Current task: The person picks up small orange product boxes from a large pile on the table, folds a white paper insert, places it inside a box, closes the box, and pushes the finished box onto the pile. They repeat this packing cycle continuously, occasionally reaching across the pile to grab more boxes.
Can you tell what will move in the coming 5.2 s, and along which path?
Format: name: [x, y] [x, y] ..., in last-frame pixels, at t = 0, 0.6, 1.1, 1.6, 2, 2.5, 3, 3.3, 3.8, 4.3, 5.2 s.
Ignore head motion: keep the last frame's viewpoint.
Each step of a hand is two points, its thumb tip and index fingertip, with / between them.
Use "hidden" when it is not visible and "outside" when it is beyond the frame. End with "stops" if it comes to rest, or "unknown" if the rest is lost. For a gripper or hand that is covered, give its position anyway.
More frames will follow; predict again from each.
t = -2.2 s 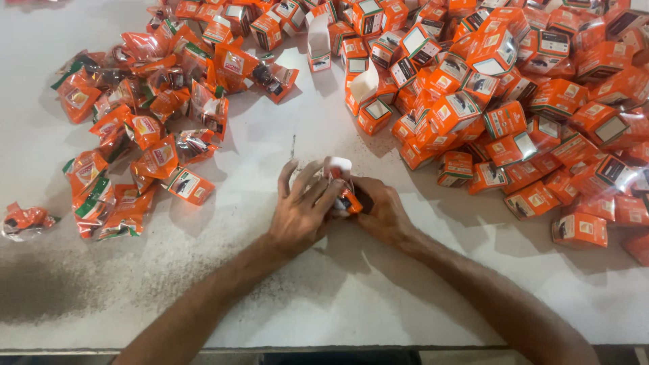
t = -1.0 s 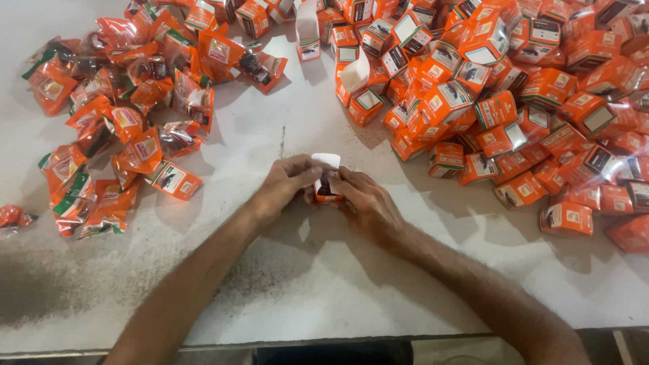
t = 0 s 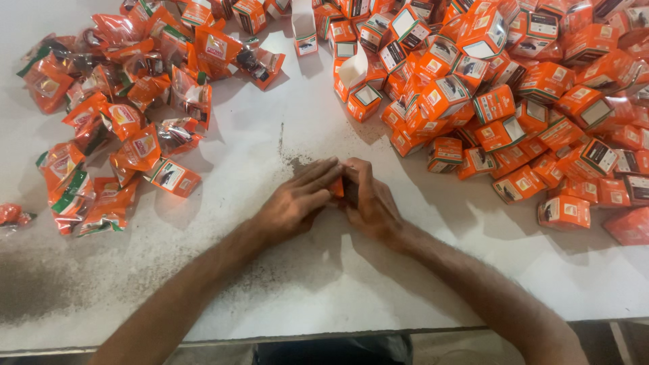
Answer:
small orange product box: [350, 75] [351, 67] [346, 157] [339, 177] [344, 188] [339, 177] [341, 183] [339, 179] [331, 180] [327, 178] [336, 182]
orange and clear plastic packet: [261, 65] [261, 65] [260, 61] [284, 121] [341, 185] [334, 169] [337, 175] [338, 171] [329, 181] [325, 179] hidden
left hand: [326, 204]/[328, 199] [348, 95]/[354, 61] [267, 77]/[284, 38] [299, 135]/[290, 117] [344, 188]/[338, 173] [326, 173]/[328, 162] [322, 171]/[320, 161] [334, 192]/[332, 169] [325, 173]/[314, 156] [310, 178]/[322, 166] [325, 191]/[325, 183]
right hand: [344, 200]/[350, 163] [368, 145]/[413, 88] [341, 176]/[359, 141] [334, 196]/[340, 170] [338, 196]/[341, 175] [332, 198]/[333, 169] [334, 201]/[331, 166] [338, 197]/[337, 173] [334, 200]/[338, 164] [332, 198]/[327, 168] [332, 197]/[350, 172]

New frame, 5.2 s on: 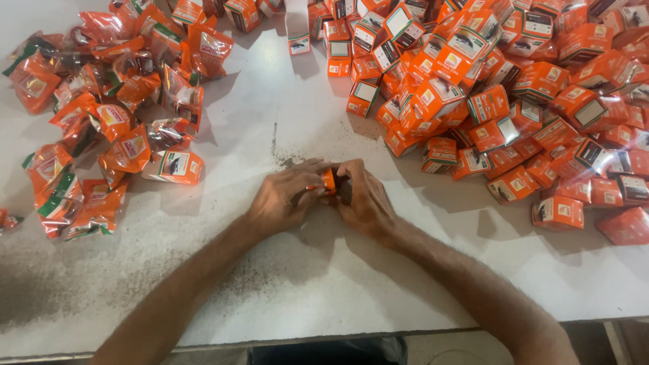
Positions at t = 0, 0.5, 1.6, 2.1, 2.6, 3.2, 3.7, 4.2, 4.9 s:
small orange product box: [331, 182] [360, 125] hidden hidden hidden hidden hidden hidden hidden
small orange product box: [297, 32] [297, 32] [315, 182] [314, 185] [337, 191] [323, 187] [311, 181] [310, 184] [322, 189]
small orange product box: [175, 166] [175, 166] [222, 137] [310, 93] stops
orange and clear plastic packet: [97, 208] [97, 208] [97, 208] [111, 184] [322, 194] [315, 184] [309, 183] hidden hidden
orange and clear plastic packet: [170, 133] [170, 133] [208, 114] [284, 89] stops
orange and clear plastic packet: [182, 93] [182, 93] [194, 90] [237, 79] stops
left hand: [319, 192]/[319, 183] [304, 151]/[305, 123] [187, 105]/[130, 92] [140, 177]/[109, 173] [311, 204]/[317, 195] [314, 188]/[316, 173] [312, 185]/[313, 169] [312, 182]/[314, 177] [308, 197]/[313, 188]
right hand: [327, 197]/[345, 172] [359, 138]/[374, 100] [313, 197]/[314, 164] [316, 202]/[319, 165] [324, 205]/[325, 175] [330, 207]/[321, 171] [327, 207]/[315, 172] [322, 206]/[323, 186] [326, 205]/[332, 180]

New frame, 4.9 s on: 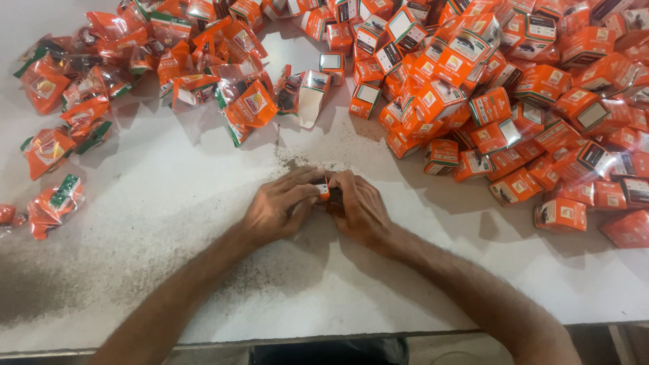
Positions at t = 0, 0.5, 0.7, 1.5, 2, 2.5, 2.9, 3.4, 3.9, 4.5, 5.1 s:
small orange product box: [324, 191] [317, 190] [371, 119] hidden hidden hidden hidden hidden hidden hidden hidden
small orange product box: [313, 94] [313, 94] [313, 94] [339, 166] [338, 178] [336, 180] [333, 177] [331, 180] [335, 187] [341, 186] [416, 13]
orange and clear plastic packet: [288, 91] [288, 91] [288, 91] [289, 87] [296, 145] [332, 184] [330, 180] [329, 181] hidden hidden hidden
left hand: [310, 198]/[315, 189] [308, 209]/[312, 196] [303, 147]/[297, 130] [303, 114]/[300, 76] [300, 163]/[307, 147] [341, 196]/[340, 176] [326, 171]/[320, 154] [314, 176]/[325, 170] [323, 187]/[336, 174] [334, 207]/[328, 197] [375, 19]/outside
right hand: [328, 206]/[335, 181] [324, 208]/[320, 173] [366, 130]/[394, 89] [340, 187]/[349, 153] [335, 199]/[345, 171] [337, 200]/[345, 170] [330, 200]/[343, 166] [338, 202]/[335, 176] [338, 202]/[350, 176] [343, 202]/[353, 169] [385, 100]/[428, 52]

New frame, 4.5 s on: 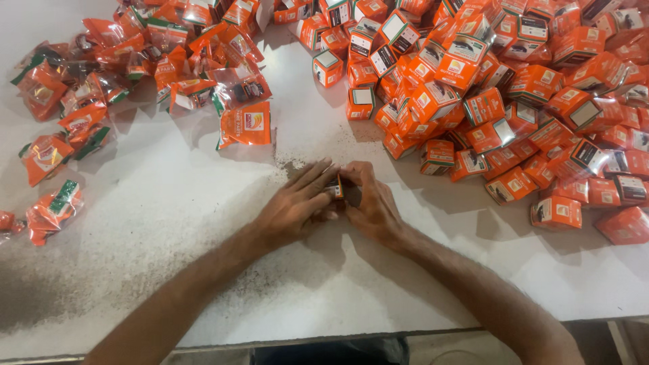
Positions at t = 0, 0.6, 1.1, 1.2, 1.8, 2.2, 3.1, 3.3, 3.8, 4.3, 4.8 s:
small orange product box: [339, 188] [408, 16] stops
small orange product box: hidden hidden hidden [365, 76] [334, 185] [335, 186] [325, 185] [324, 184] [331, 189] [336, 189] [350, 146]
orange and clear plastic packet: [244, 125] [244, 125] [244, 125] [244, 125] [273, 149] [327, 190] [323, 186] [320, 185] hidden hidden hidden
left hand: [332, 209]/[326, 198] [370, 22]/outside outside [363, 110]/[368, 72] [269, 165]/[274, 138] [325, 196]/[326, 180] [321, 178]/[327, 174] [305, 176]/[318, 174] [322, 191]/[330, 179] [324, 201]/[323, 197] [307, 180]/[303, 168]
right hand: [341, 203]/[350, 171] [381, 101]/[422, 54] [359, 129]/[401, 82] [351, 152]/[415, 96] [332, 202]/[337, 169] [332, 207]/[337, 177] [334, 204]/[331, 178] [335, 204]/[332, 178] [333, 205]/[342, 185] [335, 201]/[346, 180] [366, 149]/[376, 113]

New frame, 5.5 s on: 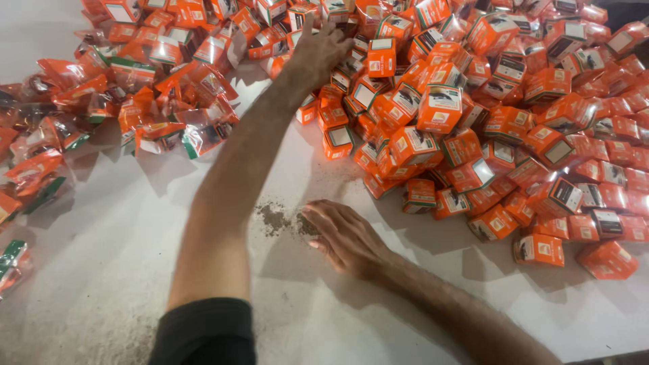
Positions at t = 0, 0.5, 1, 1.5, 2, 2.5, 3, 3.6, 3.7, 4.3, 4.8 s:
small orange product box: hidden [311, 207] [316, 218] [319, 213] [312, 215] [306, 214] [312, 222] [319, 223] [316, 221] [312, 206] [319, 167]
orange and clear plastic packet: [209, 132] [209, 132] [255, 172] [318, 224] [312, 220] [303, 222] hidden hidden hidden hidden hidden
left hand: [332, 59]/[355, 32] [292, 190]/[300, 178] [268, 179]/[260, 164] [311, 230]/[312, 206] [305, 211]/[290, 184] [293, 216]/[306, 202] [302, 227]/[314, 209] [304, 234]/[306, 225] [303, 230]/[308, 221] [321, 187]/[315, 180] [263, 89]/[249, 55]
right hand: [310, 243]/[308, 211] [321, 217]/[322, 184] [313, 233]/[318, 198] [322, 230]/[319, 198] [321, 231]/[322, 195] [319, 232]/[312, 205] [322, 229]/[327, 207] [322, 229]/[326, 200] [320, 230]/[322, 196] [318, 219]/[344, 174] [313, 222]/[332, 178]

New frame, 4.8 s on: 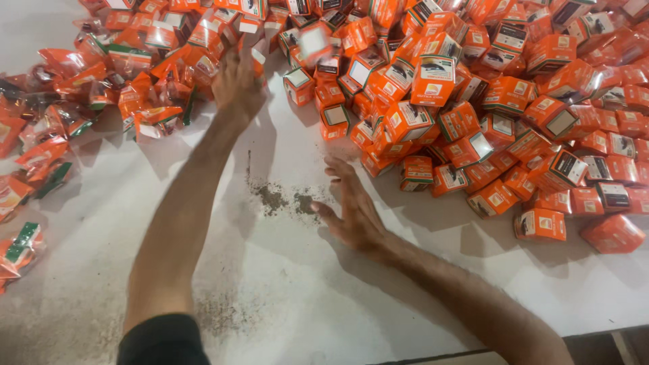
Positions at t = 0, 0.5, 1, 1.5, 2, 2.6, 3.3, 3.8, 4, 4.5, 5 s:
small orange product box: [251, 63] [268, 163] [293, 213] [307, 197] [328, 198] [317, 192] [308, 190] [307, 193] [316, 196] [320, 196] [313, 102]
orange and clear plastic packet: [158, 122] [158, 122] [158, 122] [173, 115] [300, 209] [310, 199] [300, 196] hidden hidden hidden hidden
left hand: [261, 73]/[246, 38] [287, 176]/[294, 158] [295, 197]/[297, 186] [207, 127]/[184, 99] [297, 227]/[292, 226] [312, 195]/[307, 179] [296, 190]/[307, 179] [309, 189]/[306, 183] [300, 203]/[310, 185] [308, 209]/[306, 201] [324, 100]/[311, 80]
right hand: [314, 204]/[332, 159] [322, 200]/[318, 164] [313, 206]/[296, 182] [311, 215]/[312, 181] [315, 212]/[313, 183] [318, 208]/[317, 178] [319, 210]/[310, 183] [316, 212]/[318, 194] [322, 208]/[328, 181] [327, 210]/[332, 181] [314, 204]/[342, 158]

